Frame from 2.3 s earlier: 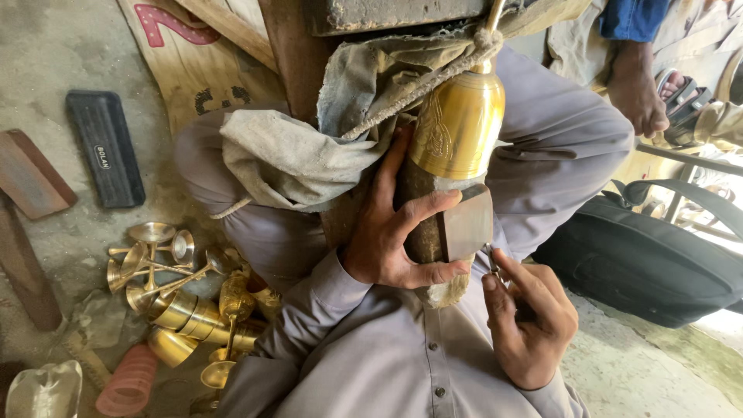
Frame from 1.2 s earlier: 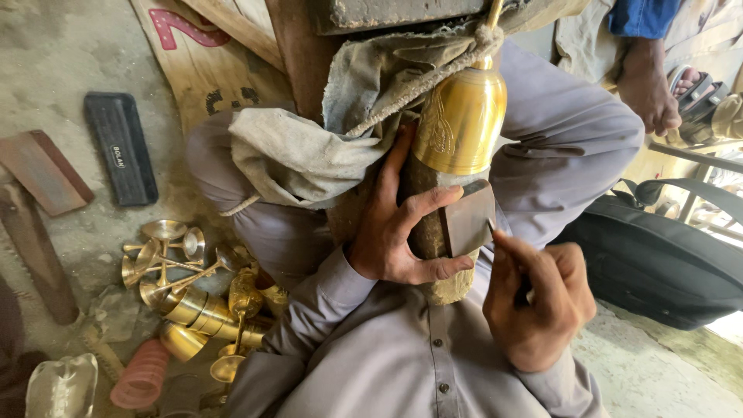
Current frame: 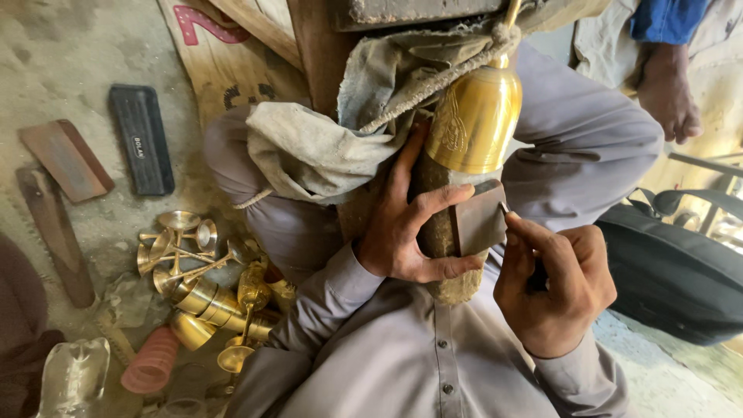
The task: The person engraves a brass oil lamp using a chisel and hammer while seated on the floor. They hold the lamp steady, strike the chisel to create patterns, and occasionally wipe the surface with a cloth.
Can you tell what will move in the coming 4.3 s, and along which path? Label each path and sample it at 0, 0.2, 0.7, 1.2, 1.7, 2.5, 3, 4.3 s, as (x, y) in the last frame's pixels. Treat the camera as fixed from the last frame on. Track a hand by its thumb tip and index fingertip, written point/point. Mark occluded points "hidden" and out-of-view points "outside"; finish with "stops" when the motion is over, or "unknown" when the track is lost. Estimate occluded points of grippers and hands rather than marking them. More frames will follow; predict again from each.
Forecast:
metal engraving chisel: (506, 211) (505, 247) (505, 253) (507, 253) (499, 222) (502, 228) (503, 232) (505, 220)
left hand: (478, 265)/(463, 183) (476, 268)/(462, 184) (479, 267)/(463, 184) (478, 269)/(459, 187) (475, 262)/(444, 180) (475, 259)/(451, 178) stops
right hand: (524, 231)/(522, 223) (518, 254)/(518, 244) (520, 262)/(518, 251) (525, 262)/(520, 253) (516, 244)/(515, 231) (520, 244)/(517, 232) (522, 238)/(518, 228) (522, 230)/(520, 227)

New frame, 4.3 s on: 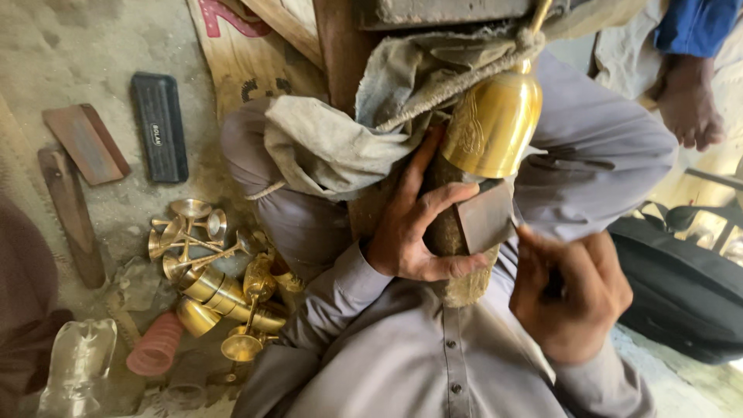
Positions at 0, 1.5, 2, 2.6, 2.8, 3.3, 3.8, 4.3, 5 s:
metal engraving chisel: (517, 225) (512, 239) (515, 229) (514, 217) (513, 233) (514, 214) (514, 209) (514, 235) (515, 213)

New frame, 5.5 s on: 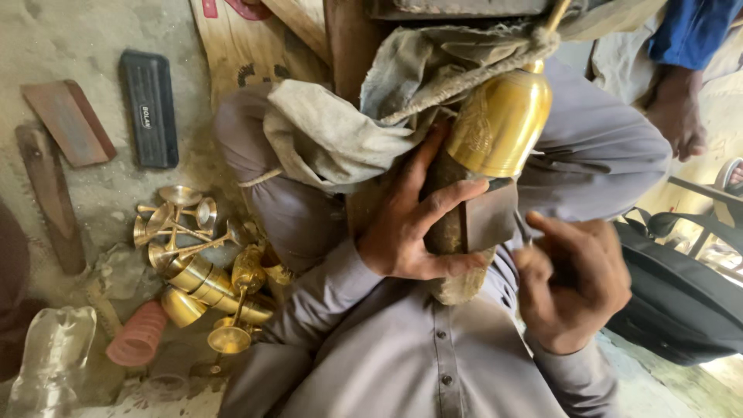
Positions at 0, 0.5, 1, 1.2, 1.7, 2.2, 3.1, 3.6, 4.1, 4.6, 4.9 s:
metal engraving chisel: (525, 235) (554, 285) (597, 307) (603, 314) (548, 297) (718, 241) (639, 100) (651, 79) (663, 73) (672, 79) (669, 83)
left hand: (483, 264)/(481, 180) (564, 295)/(569, 265) (608, 326)/(619, 310) (614, 335)/(628, 320) (583, 317)/(575, 303) (530, 249)/(504, 198) (515, 229)/(483, 176) stops
right hand: (522, 240)/(542, 217) (527, 285)/(525, 265) (557, 303)/(566, 283) (559, 306)/(569, 286) (553, 308)/(561, 282) (686, 230)/(665, 204) (561, 118)/(567, 95) (573, 111)/(576, 87) (563, 103)/(580, 100) (575, 89)/(609, 94) (573, 89)/(604, 98)

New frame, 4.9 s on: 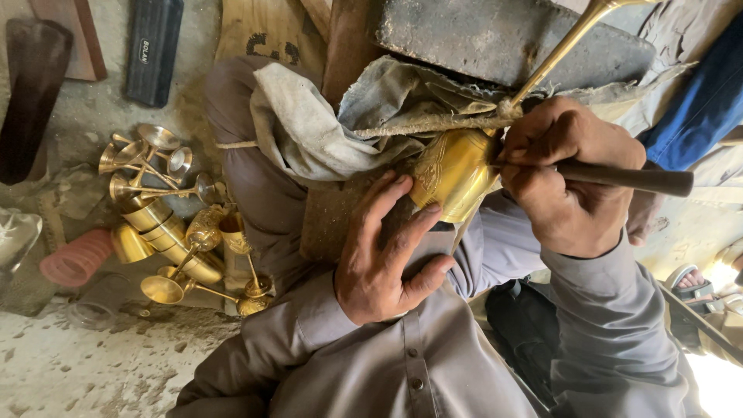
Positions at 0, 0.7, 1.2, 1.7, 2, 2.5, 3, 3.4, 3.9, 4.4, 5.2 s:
metal engraving chisel: (592, 173) (583, 203) (571, 217) (587, 189) (577, 189) (583, 194) (582, 201) (577, 206) (573, 212) (567, 228) (586, 196)
engraved long-stemmed brass goblet lamp: (464, 163) (466, 161) (469, 159) (467, 163) (464, 163) (467, 165) (466, 163) (465, 162) (465, 160) (471, 162) (501, 157)
left hand: (449, 265)/(432, 204) (454, 262)/(434, 203) (454, 263)/(435, 201) (451, 260)/(435, 203) (451, 263)/(434, 205) (450, 264)/(435, 209) (449, 262)/(432, 207) (451, 257)/(434, 201) (449, 258)/(432, 202) (455, 267)/(437, 201) (477, 222)/(472, 151)
right hand: (517, 153)/(541, 169) (522, 177)/(533, 182) (513, 196)/(523, 198) (526, 171)/(530, 169) (514, 168)/(521, 175) (518, 175)/(528, 190) (516, 174)/(527, 185) (523, 183)/(529, 191) (517, 183)/(528, 191) (507, 193)/(523, 202) (545, 185)/(564, 173)

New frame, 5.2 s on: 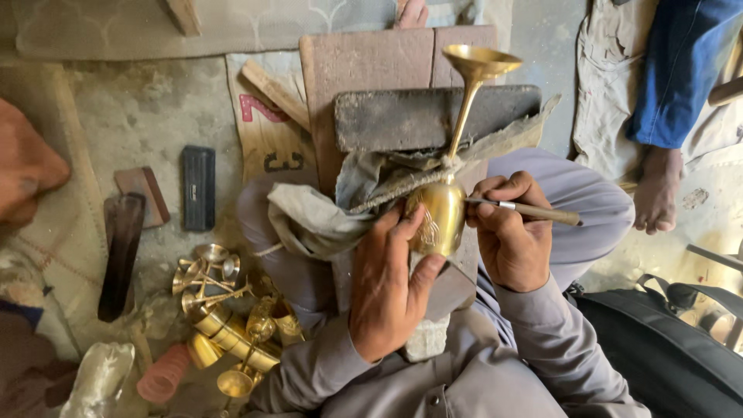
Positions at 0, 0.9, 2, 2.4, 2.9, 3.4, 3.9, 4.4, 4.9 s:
metal engraving chisel: (522, 209) (518, 206) (511, 176) (517, 185) (523, 201) (524, 219) (522, 193) (525, 173) (525, 174)
left hand: (439, 255)/(415, 205) (454, 238)/(412, 169) (453, 238)/(412, 167) (454, 239)/(412, 169) (453, 238)/(412, 168) (457, 237)/(414, 170) stops
right hand: (489, 210)/(499, 196) (471, 209)/(478, 199) (461, 192)/(468, 188) (466, 195)/(476, 188) (466, 207)/(484, 199) (471, 216)/(486, 212) (475, 200)/(481, 194) (479, 184)/(482, 185) (480, 185)/(481, 185)

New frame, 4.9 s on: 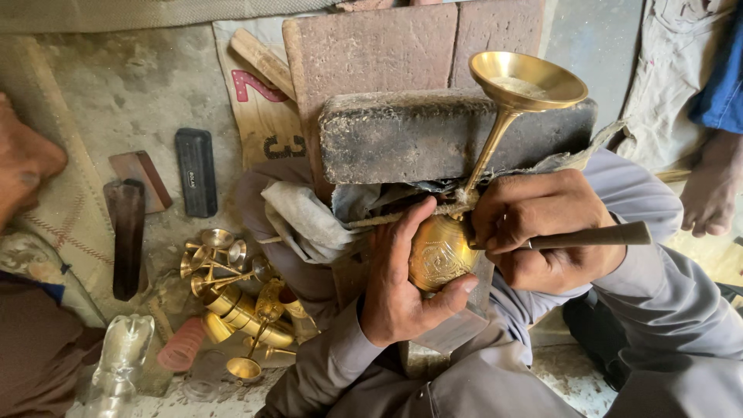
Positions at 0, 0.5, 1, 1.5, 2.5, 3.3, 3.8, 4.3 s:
metal engraving chisel: (561, 240) (562, 239) (571, 235) (572, 257) (551, 259) (556, 278) (545, 292) (540, 311)
left hand: (470, 286)/(428, 202) (472, 285)/(426, 201) (472, 286)/(427, 200) (456, 284)/(399, 198) (465, 287)/(415, 221) (463, 290)/(421, 225) stops
right hand: (501, 240)/(502, 244) (503, 242)/(510, 249) (515, 240)/(529, 251) (526, 265)/(533, 259) (513, 253)/(521, 243) (505, 255)/(515, 255) (498, 269)/(513, 267) (484, 281)/(506, 283)

